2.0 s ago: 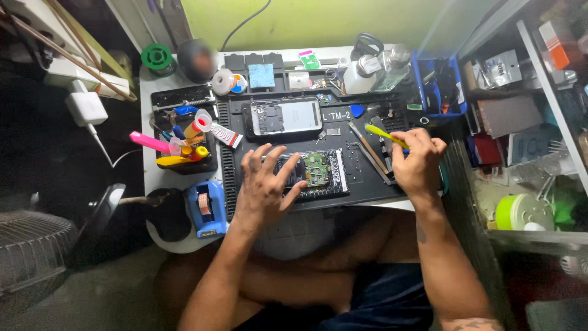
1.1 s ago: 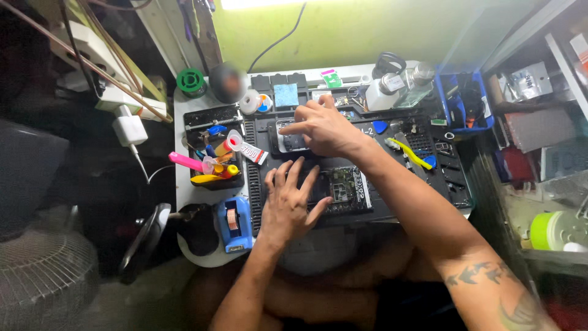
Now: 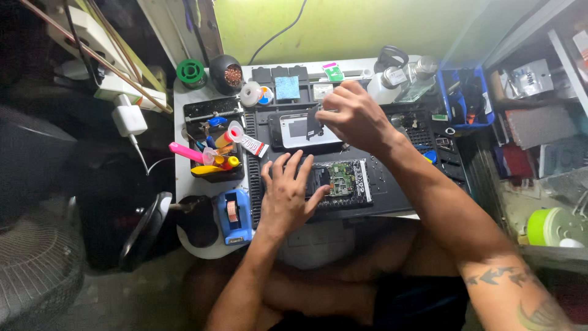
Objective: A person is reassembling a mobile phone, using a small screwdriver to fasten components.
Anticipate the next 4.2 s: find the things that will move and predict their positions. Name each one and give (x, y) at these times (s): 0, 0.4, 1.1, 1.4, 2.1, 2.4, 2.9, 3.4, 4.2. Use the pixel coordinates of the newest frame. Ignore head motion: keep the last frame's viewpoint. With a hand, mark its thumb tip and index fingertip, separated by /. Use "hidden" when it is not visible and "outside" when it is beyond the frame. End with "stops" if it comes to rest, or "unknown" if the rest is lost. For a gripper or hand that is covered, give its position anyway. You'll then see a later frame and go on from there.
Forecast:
black motherboard cover plate: (314, 125) (326, 168) (316, 172) (318, 172) (352, 178) (342, 179) stops
left hand: (329, 188)/(311, 158) (302, 178)/(307, 180) (304, 173)/(305, 185) (304, 173)/(306, 179) (325, 200)/(323, 170) stops
right hand: (322, 116)/(321, 120) (339, 168)/(335, 172) (322, 196)/(323, 155) (324, 189)/(324, 157) (354, 199)/(354, 172) (349, 200)/(347, 176) stops

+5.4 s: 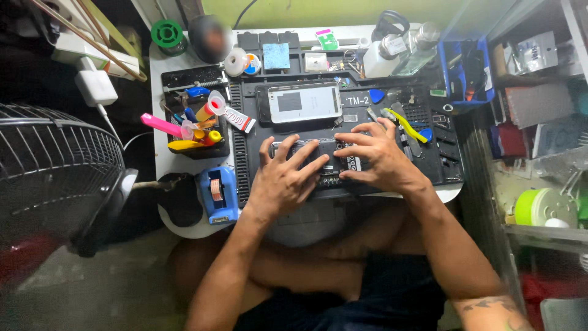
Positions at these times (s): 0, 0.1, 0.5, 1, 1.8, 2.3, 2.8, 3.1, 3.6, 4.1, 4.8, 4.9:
left hand: (314, 178)/(327, 157) (313, 177)/(328, 157) (314, 177)/(330, 157) (316, 178)/(323, 152) (317, 177)/(324, 149) (317, 178)/(332, 156) (318, 177)/(332, 157) (318, 177)/(332, 161) (319, 178)/(325, 151) (321, 180)/(306, 142) (318, 178)/(309, 142) (318, 179)/(314, 141)
right hand: (340, 176)/(337, 157) (339, 176)/(337, 157) (339, 177)/(337, 157) (339, 176)/(335, 156) (341, 175)/(335, 159) (341, 174)/(339, 168) (341, 174)/(339, 157) (340, 173)/(339, 155) (341, 168)/(341, 142) (328, 159)/(335, 139) (330, 176)/(326, 155) (330, 176)/(324, 154)

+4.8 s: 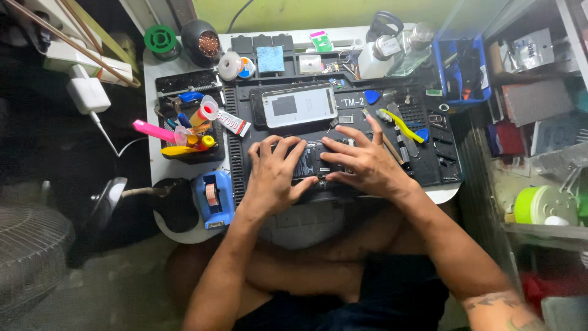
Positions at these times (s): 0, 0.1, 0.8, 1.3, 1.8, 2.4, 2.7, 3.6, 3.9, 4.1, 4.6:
left hand: (314, 181)/(304, 145) (314, 181)/(309, 144) (312, 178)/(327, 160) (313, 181)/(326, 161) (313, 180)/(318, 147) (315, 179)/(316, 149) (319, 173)/(323, 153) (320, 176)/(309, 148) (318, 176)/(310, 150) (317, 177)/(311, 157) (324, 168)/(315, 157)
right hand: (325, 178)/(321, 158) (325, 178)/(319, 157) (336, 170)/(332, 161) (335, 175)/(332, 159) (334, 178)/(331, 159) (337, 189)/(326, 171) (339, 189)/(331, 168) (328, 174)/(334, 142) (331, 178)/(339, 147) (333, 169)/(334, 153) (339, 162)/(335, 154)

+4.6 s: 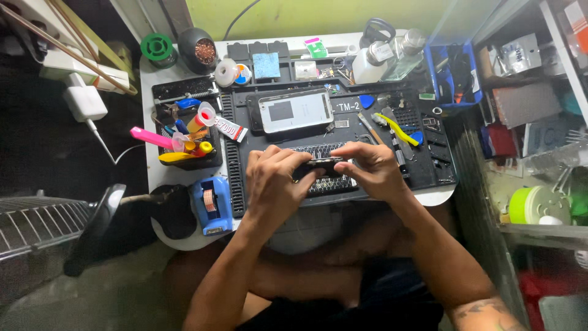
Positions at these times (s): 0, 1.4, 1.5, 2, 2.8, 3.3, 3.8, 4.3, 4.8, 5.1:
opened phone body with battery: (308, 166) (310, 160) (309, 163) (312, 166) (310, 163) (309, 169) (316, 175) (314, 170) (309, 169) (308, 170)
left hand: (321, 173)/(313, 162) (318, 162)/(325, 159) (315, 161)/(322, 157) (317, 163)/(324, 161) (314, 164)/(321, 163) (316, 173)/(323, 172) (318, 178)/(325, 177) (313, 169)/(320, 172) (309, 170)/(310, 172) (309, 188)/(308, 174)
right hand: (336, 166)/(333, 159) (343, 139)/(334, 142) (347, 143)/(337, 140) (336, 167)/(335, 164) (343, 170)/(335, 169) (337, 174)/(328, 172) (338, 174)/(333, 168) (328, 180)/(327, 178) (325, 184)/(334, 168) (325, 185)/(335, 168)

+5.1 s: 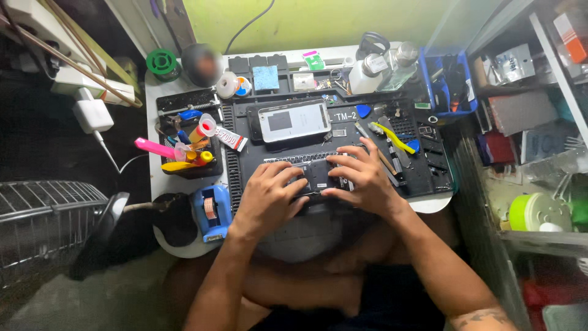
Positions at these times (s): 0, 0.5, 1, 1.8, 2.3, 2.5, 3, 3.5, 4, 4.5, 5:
left hand: (306, 195)/(305, 182) (313, 198)/(316, 171) (312, 195)/(316, 169) (311, 193)/(317, 167) (295, 183)/(290, 149) (302, 183)/(290, 148) (295, 182)/(292, 184) (290, 183)/(294, 164) (309, 194)/(315, 177) (307, 192)/(314, 175) (318, 193)/(314, 175)
right hand: (322, 192)/(331, 175) (324, 183)/(324, 163) (330, 190)/(332, 170) (330, 186)/(322, 162) (326, 194)/(316, 173) (325, 193)/(316, 173) (326, 193)/(319, 170) (326, 192)/(321, 174) (327, 188)/(320, 174) (325, 189)/(318, 171) (323, 192)/(325, 156)

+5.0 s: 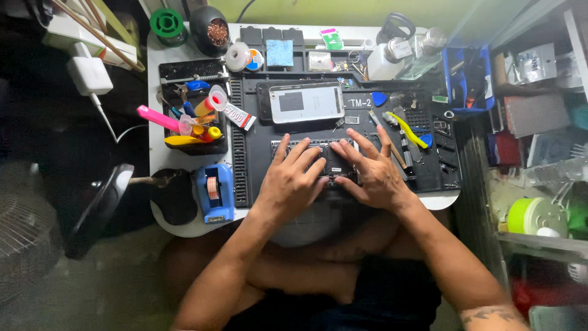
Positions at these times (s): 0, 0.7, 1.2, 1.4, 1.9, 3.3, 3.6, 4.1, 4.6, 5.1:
yellow-green plastic brush: (406, 130) (406, 130) (406, 130) (406, 130) (406, 130) (406, 130) (406, 130) (420, 125) (420, 120) (421, 128)
small black screwdriver: (406, 152) (406, 152) (406, 152) (406, 152) (406, 152) (406, 152) (406, 152) (412, 151) (420, 157) (462, 134)
left hand: (326, 180)/(324, 161) (321, 180)/(323, 161) (292, 164)/(289, 125) (322, 182)/(325, 146) (327, 178)/(338, 159) (328, 178)/(335, 160) stops
right hand: (332, 180)/(338, 142) (331, 187)/(348, 132) (339, 183)/(354, 136) (344, 183)/(352, 141) (388, 144)/(397, 122) (417, 136)/(415, 135) (417, 139)/(408, 143) (419, 138)/(408, 141) (419, 144)/(420, 145) (440, 132)/(437, 127)

